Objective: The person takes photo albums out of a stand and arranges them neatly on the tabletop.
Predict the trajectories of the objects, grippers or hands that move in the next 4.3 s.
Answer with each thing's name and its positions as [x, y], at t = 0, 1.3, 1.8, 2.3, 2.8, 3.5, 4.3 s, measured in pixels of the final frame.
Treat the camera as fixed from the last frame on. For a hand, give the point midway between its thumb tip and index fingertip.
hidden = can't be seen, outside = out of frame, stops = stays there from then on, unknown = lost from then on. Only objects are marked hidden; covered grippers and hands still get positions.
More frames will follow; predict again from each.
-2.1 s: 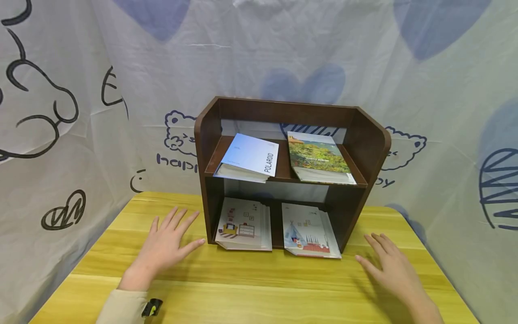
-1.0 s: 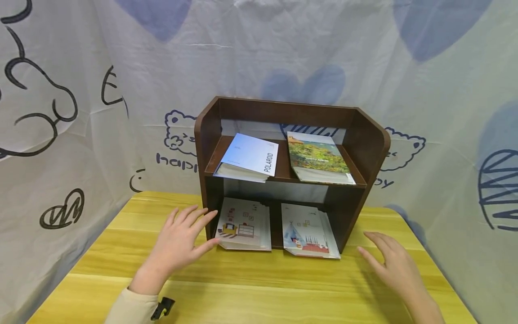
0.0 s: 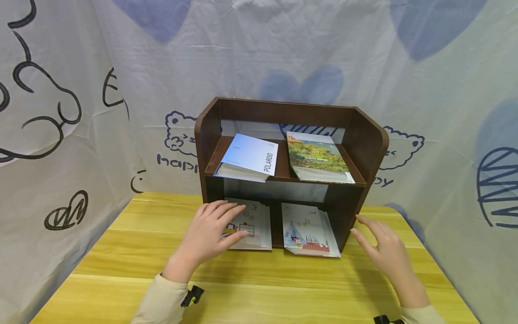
left hand: [245, 216] [280, 204] [287, 201] [289, 195] [294, 189] [296, 188] [298, 191]
right hand: [349, 221] [338, 208] [339, 201] [343, 192] [343, 190] [342, 191] [345, 195]

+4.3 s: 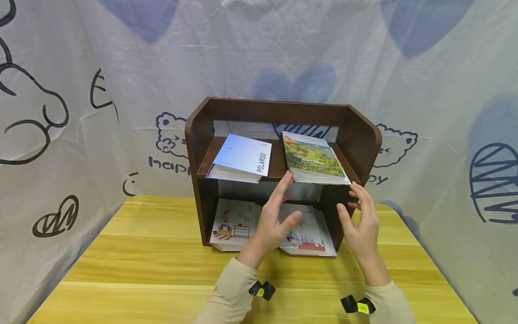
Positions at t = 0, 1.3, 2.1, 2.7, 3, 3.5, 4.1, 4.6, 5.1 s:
left hand: [291, 192] [285, 186] [284, 181] [285, 181] [287, 183] [286, 186] stops
right hand: [339, 194] [348, 189] [345, 186] [344, 186] [347, 188] [347, 192] [349, 196] stops

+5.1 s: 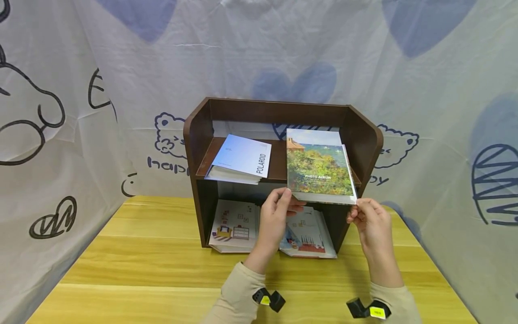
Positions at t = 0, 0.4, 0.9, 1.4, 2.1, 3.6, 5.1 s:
photo album with green landscape painting cover: [319, 165] [319, 165] [319, 165] [319, 165] [319, 167] [320, 169] [324, 177]
left hand: [289, 190] [290, 192] [288, 193] [289, 193] [287, 193] [286, 194] [292, 204]
right hand: [349, 200] [349, 202] [349, 203] [347, 203] [341, 199] [339, 203] [347, 208]

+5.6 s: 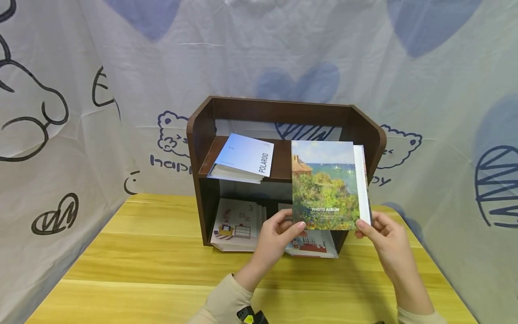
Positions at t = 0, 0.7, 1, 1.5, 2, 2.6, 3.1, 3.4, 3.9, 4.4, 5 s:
photo album with green landscape painting cover: [328, 184] [326, 194] [326, 199] [325, 207] [329, 214] [336, 225] [338, 232] [342, 237] [346, 244] [347, 247] [349, 251]
left hand: [296, 214] [296, 225] [297, 232] [297, 239] [300, 244] [304, 255] [312, 258] [315, 261] [318, 268] stops
right hand: [350, 216] [349, 224] [350, 228] [348, 235] [352, 238] [358, 237] [360, 237] [364, 238] [367, 239] [366, 241] [367, 244]

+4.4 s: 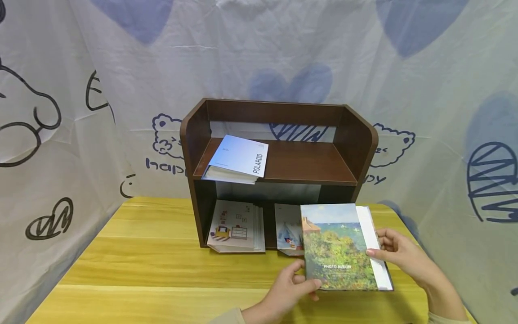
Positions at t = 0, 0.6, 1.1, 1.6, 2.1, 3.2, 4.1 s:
photo album with green landscape painting cover: [342, 246] [344, 249] [346, 253] [351, 258] [356, 261] [369, 269] [379, 272]
left hand: [315, 269] [312, 269] [319, 279] [325, 286] [326, 288] [344, 295] [354, 296]
right hand: [361, 239] [362, 242] [363, 245] [366, 249] [371, 253] [385, 260] [396, 261]

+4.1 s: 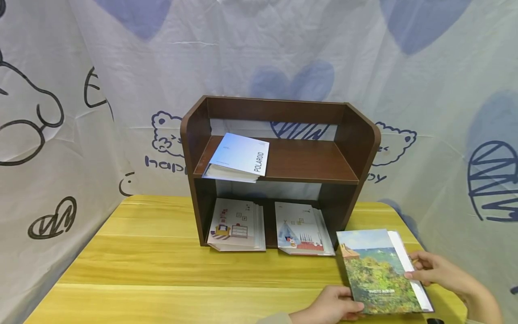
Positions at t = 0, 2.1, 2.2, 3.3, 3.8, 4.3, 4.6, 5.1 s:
photo album with green landscape painting cover: [380, 271] [386, 284] stops
left hand: [355, 295] [351, 295] [351, 294] [355, 288] [356, 288] [353, 282] [351, 278] [345, 271]
right hand: [397, 259] [400, 273] [400, 273] [402, 281] [401, 278] [401, 273] [400, 267] [395, 259]

